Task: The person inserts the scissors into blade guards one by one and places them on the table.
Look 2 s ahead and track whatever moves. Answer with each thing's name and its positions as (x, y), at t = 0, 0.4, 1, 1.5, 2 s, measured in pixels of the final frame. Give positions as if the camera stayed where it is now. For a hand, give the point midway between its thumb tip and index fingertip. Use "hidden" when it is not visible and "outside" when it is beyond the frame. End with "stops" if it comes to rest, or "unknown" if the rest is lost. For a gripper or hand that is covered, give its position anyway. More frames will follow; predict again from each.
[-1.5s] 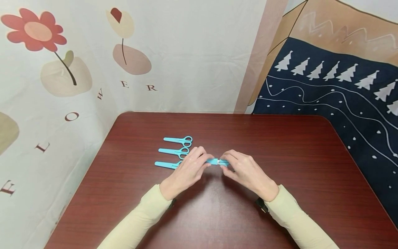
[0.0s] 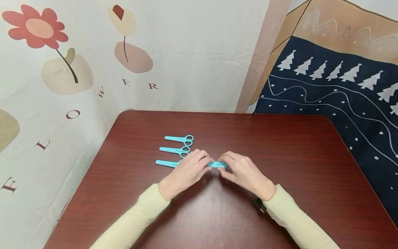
light blue scissors: (222, 165) (218, 168) (199, 171) (184, 176) (177, 182)
light blue blade guard: (212, 165) (208, 167) (185, 169) (169, 173) (164, 178)
left hand: (207, 166) (202, 168) (181, 171) (167, 176) (161, 181)
right hand: (214, 167) (209, 169) (224, 154) (231, 151) (233, 149)

